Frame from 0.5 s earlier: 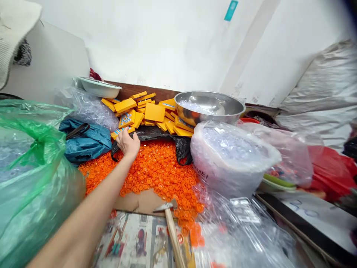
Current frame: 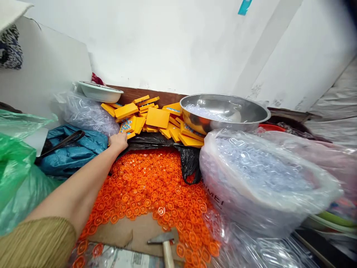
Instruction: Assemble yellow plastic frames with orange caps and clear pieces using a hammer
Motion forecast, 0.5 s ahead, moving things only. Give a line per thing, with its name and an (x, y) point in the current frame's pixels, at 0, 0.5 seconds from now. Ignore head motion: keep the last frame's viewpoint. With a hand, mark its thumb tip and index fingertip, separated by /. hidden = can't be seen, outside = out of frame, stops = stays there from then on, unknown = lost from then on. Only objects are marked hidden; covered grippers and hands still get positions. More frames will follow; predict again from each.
yellow plastic frame with blue inserts: (128, 136) outside
wooden-handled hammer: (167, 252) outside
left hand: (129, 140)/(126, 137) outside/(143, 244)

